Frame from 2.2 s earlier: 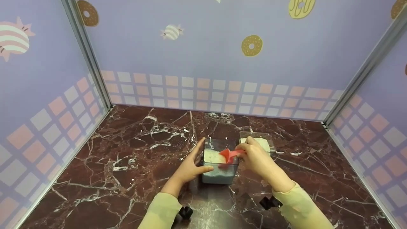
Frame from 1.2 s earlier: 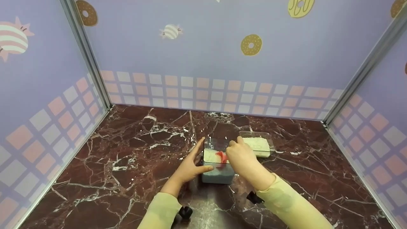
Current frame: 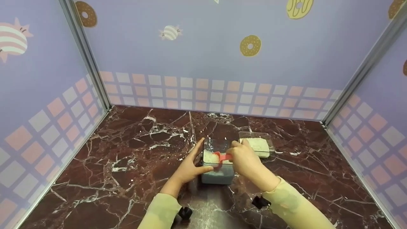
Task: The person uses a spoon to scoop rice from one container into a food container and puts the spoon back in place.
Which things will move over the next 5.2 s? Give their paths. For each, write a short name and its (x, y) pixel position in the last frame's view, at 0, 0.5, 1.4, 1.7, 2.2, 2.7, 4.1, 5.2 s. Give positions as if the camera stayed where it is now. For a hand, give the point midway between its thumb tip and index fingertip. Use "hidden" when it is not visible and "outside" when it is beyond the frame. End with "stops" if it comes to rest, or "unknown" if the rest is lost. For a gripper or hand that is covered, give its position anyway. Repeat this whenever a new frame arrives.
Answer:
red plastic scoop: (223, 156) (222, 156) (225, 153) (227, 151) (229, 149) (235, 146) (269, 143) (274, 142)
right hand: (228, 156) (227, 154) (233, 153) (235, 153) (238, 151) (244, 148) (278, 144) (281, 140)

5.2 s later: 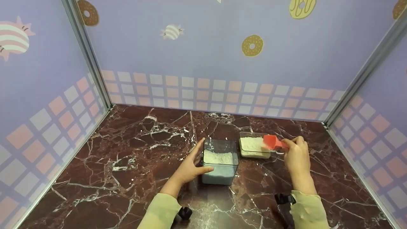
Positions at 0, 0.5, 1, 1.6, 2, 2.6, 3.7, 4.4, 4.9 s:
red plastic scoop: (275, 142) (276, 141) (275, 140) (264, 136) (244, 147) (230, 155) (220, 158) stops
right hand: (282, 141) (284, 140) (284, 140) (275, 138) (256, 144) (237, 149) (223, 154) (224, 156) (226, 153)

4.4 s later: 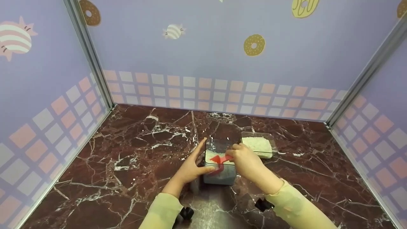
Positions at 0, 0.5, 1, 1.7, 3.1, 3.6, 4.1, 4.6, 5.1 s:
red plastic scoop: (221, 159) (223, 157) (225, 155) (228, 153) (268, 138) (272, 141) (275, 139) (276, 140) (275, 135)
right hand: (226, 156) (228, 153) (233, 152) (236, 151) (277, 138) (281, 140) (283, 138) stops

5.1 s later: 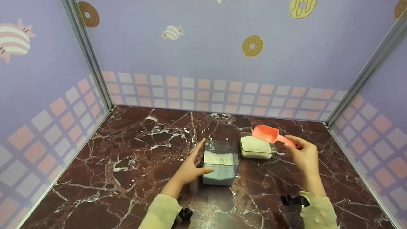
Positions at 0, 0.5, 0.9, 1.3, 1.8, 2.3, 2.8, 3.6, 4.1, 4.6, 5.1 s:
red plastic scoop: (273, 135) (250, 145) (235, 150) (227, 152) (221, 155) (220, 156) (225, 155) (233, 150) (255, 140) (274, 138) (281, 140)
right hand: (282, 138) (261, 143) (242, 146) (233, 148) (224, 151) (225, 152) (232, 151) (240, 148) (262, 140) (283, 139) (289, 138)

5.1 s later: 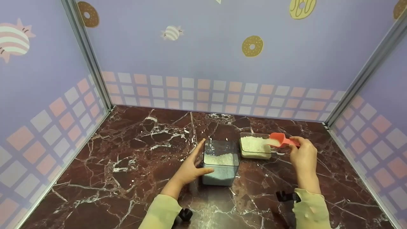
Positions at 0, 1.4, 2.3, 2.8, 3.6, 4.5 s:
red plastic scoop: (281, 140) (262, 138) (225, 160) (219, 159) (224, 155) (230, 151)
right hand: (289, 139) (269, 138) (230, 155) (223, 155) (231, 151) (237, 149)

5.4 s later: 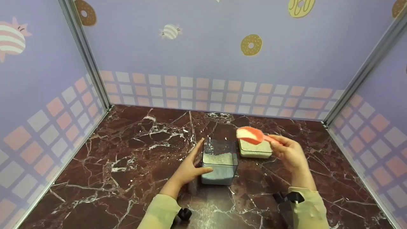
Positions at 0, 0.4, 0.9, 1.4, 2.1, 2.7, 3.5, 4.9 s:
red plastic scoop: (258, 136) (269, 138) (269, 138) (270, 137) (259, 133) (230, 150) (224, 156) (222, 153)
right hand: (267, 137) (277, 137) (276, 137) (277, 136) (267, 135) (235, 147) (227, 152) (229, 149)

